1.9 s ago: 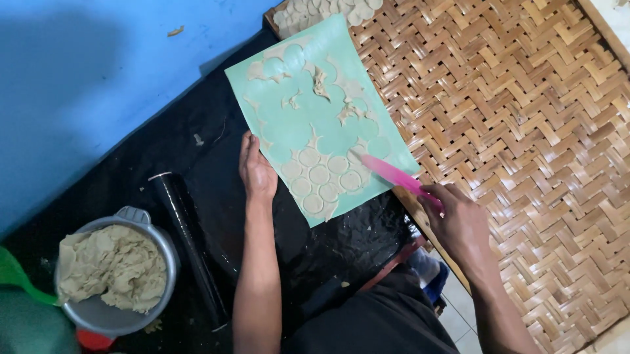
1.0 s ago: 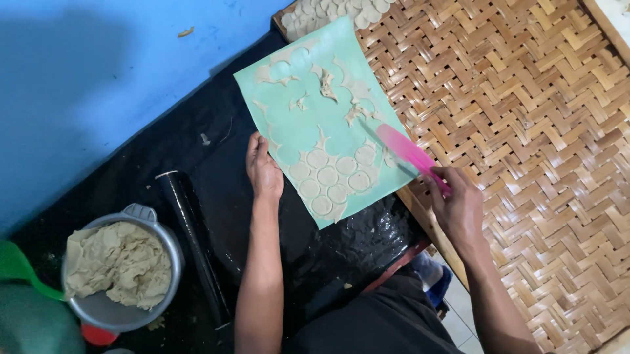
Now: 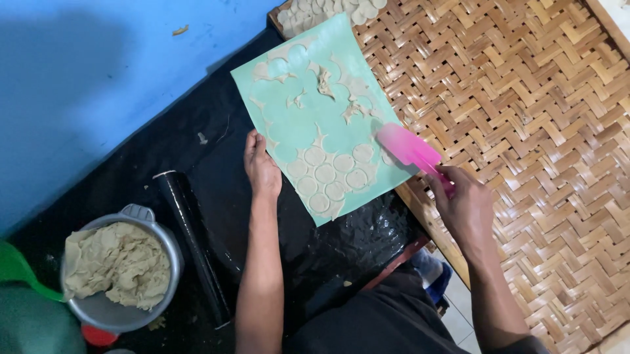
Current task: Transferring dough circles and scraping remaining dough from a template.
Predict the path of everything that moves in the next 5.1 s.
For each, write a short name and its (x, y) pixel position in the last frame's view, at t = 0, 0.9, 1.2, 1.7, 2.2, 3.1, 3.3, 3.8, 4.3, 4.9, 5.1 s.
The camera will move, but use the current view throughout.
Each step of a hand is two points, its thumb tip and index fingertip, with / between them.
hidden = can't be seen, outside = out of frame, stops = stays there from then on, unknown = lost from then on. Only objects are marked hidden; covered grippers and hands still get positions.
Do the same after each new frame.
pink spatula: (413, 151) (392, 155) (434, 74) outside outside (453, 8) (413, 116) (382, 174) (372, 173) (448, 28) outside
green plastic template sheet: (326, 119) (325, 118) (335, 123) (339, 126) (343, 131) (334, 123) (331, 128) (327, 127) (327, 130) (340, 130) (340, 131)
dough circle: (362, 152) (359, 146) (411, 51) outside outside hidden hidden hidden hidden hidden hidden
dough circle: (344, 163) (344, 163) (344, 163) (344, 163) (344, 163) (344, 163) (344, 163) (344, 163) (336, 178) (421, 5) outside
right hand: (430, 176)/(439, 169) (416, 180)/(415, 181) (445, 109)/(444, 110) outside outside (458, 49)/(467, 38) (432, 150)/(436, 138) (409, 197)/(414, 185) (404, 192)/(405, 184) (456, 65)/(460, 61) (464, 10)/(467, 9)

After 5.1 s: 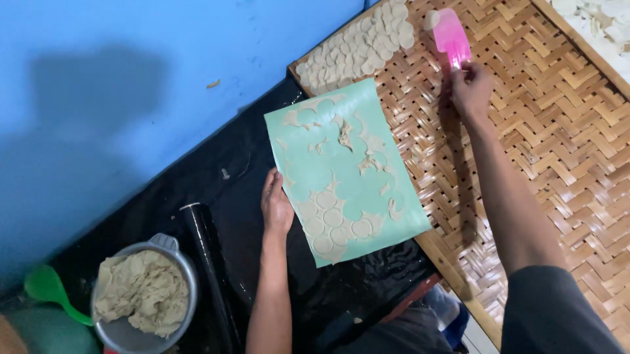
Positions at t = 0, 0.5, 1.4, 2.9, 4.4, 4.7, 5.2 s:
pink spatula: (452, 38) outside outside (390, 220) (399, 185) (457, 73) outside
green plastic template sheet: (346, 173) (348, 176) (351, 179) (328, 164) (329, 160) (340, 160) (347, 165)
dough circle: (431, 20) outside outside hidden hidden hidden hidden
dough circle: (362, 228) (362, 228) (362, 228) (362, 228) (374, 171) (437, 53) outside
left hand: (278, 173)/(286, 166) (278, 174)/(287, 167) (282, 177)/(291, 169) (278, 199)/(285, 186) (279, 196)/(285, 182) (285, 190)/(289, 177) (288, 190)/(292, 178)
right hand: (455, 69)/(458, 67) (454, 21)/(454, 24) (464, 25)/(473, 2) (414, 248)/(420, 235) (420, 213)/(416, 211) (464, 105)/(468, 100) (468, 21)/(475, 18)

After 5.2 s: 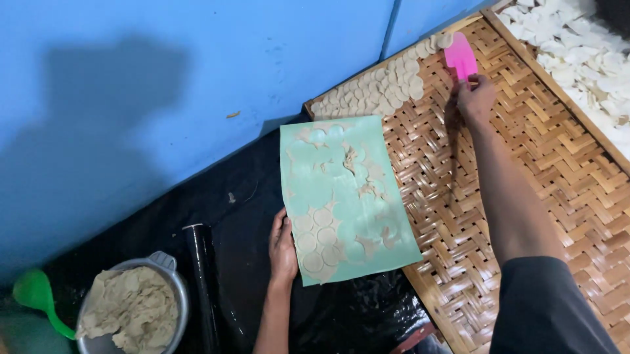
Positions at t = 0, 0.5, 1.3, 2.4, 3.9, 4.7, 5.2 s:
pink spatula: (461, 57) (461, 50) (405, 189) (362, 268) (367, 242) (352, 244) (348, 245)
green plastic template sheet: (346, 199) (348, 200) (341, 187) (337, 187) (336, 189) (335, 189) (340, 192)
right hand: (464, 79)/(470, 77) (462, 71)/(470, 65) (425, 221)/(430, 209) (390, 294)/(390, 283) (386, 271)/(389, 260) (373, 271)/(377, 259) (372, 269)/(377, 259)

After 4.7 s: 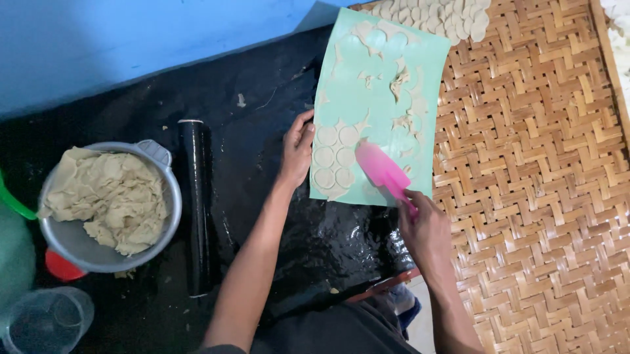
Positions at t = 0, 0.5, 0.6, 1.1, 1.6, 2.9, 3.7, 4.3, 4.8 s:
pink spatula: (384, 171) (374, 173) (374, 176) (408, 151) (542, 41) outside (394, 164) (395, 155) (400, 151)
green plastic template sheet: (377, 110) (382, 116) (378, 119) (381, 119) (387, 120) (389, 120) (382, 116) stops
dough circle: (345, 156) (346, 159) (345, 161) (385, 127) (532, 13) outside hidden hidden hidden
left hand: (314, 124)/(321, 113) (316, 125)/(322, 113) (315, 124)/(322, 112) (316, 122)/(322, 111) (323, 119)/(328, 107) (324, 116)/(329, 104) (320, 121)/(326, 108) stops
right hand: (400, 201)/(405, 192) (393, 201)/(399, 193) (392, 204)/(397, 196) (418, 186)/(414, 183) (532, 76)/(539, 75) (575, 24)/outside (410, 196)/(416, 184) (411, 187)/(418, 177) (413, 182)/(420, 173)

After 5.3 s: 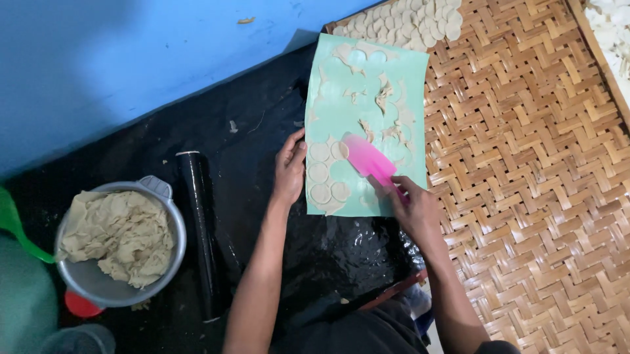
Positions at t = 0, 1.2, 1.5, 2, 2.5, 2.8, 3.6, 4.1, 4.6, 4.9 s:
pink spatula: (371, 161) (538, 0) outside outside (416, 142) (380, 189) (372, 185) (372, 186) (467, 98) (535, 19)
dough circle: (341, 150) outside outside outside hidden hidden hidden hidden hidden hidden
dough circle: (340, 191) (340, 191) (340, 191) (340, 191) (340, 191) (340, 191) (340, 191) (342, 177) (449, 74) outside
left hand: (305, 143)/(310, 130) (307, 141)/(311, 128) (308, 141)/(312, 129) (310, 141)/(314, 129) (295, 145)/(314, 137) (299, 158)/(309, 143) (310, 196)/(311, 166) (310, 193)/(313, 164) (316, 197)/(314, 160) (314, 197)/(312, 162)
right hand: (390, 190)/(394, 179) (528, 31)/(537, 30) (528, 11)/(530, 12) (536, 4)/outside (428, 179)/(430, 168) (398, 221)/(402, 209) (397, 216)/(397, 200) (400, 214)/(396, 206) (473, 137)/(474, 129) (525, 55)/(532, 51)

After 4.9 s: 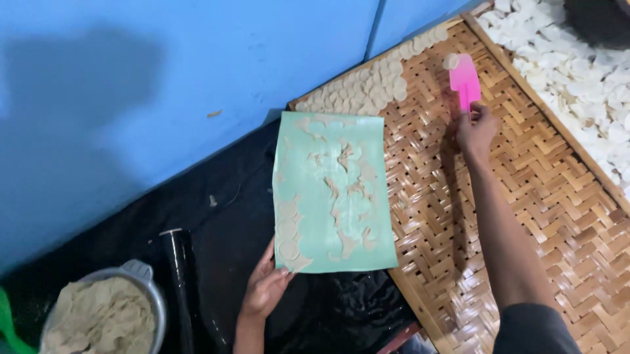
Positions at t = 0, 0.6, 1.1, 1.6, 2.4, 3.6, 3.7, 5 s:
pink spatula: (465, 81) (464, 46) (470, 48) (331, 233) (321, 254) (329, 235) (351, 210) (465, 42)
dough circle: (451, 61) (449, 30) (441, 34) hidden hidden hidden hidden hidden
dough circle: (288, 250) (288, 250) (288, 250) (288, 250) (288, 250) (300, 226) (326, 197) (449, 28)
right hand: (464, 110)/(470, 105) (464, 69)/(472, 64) (473, 84)/(480, 70) (359, 260)/(360, 245) (349, 280)/(350, 266) (356, 263)/(353, 260) (373, 247)/(369, 240) (466, 63)/(473, 62)

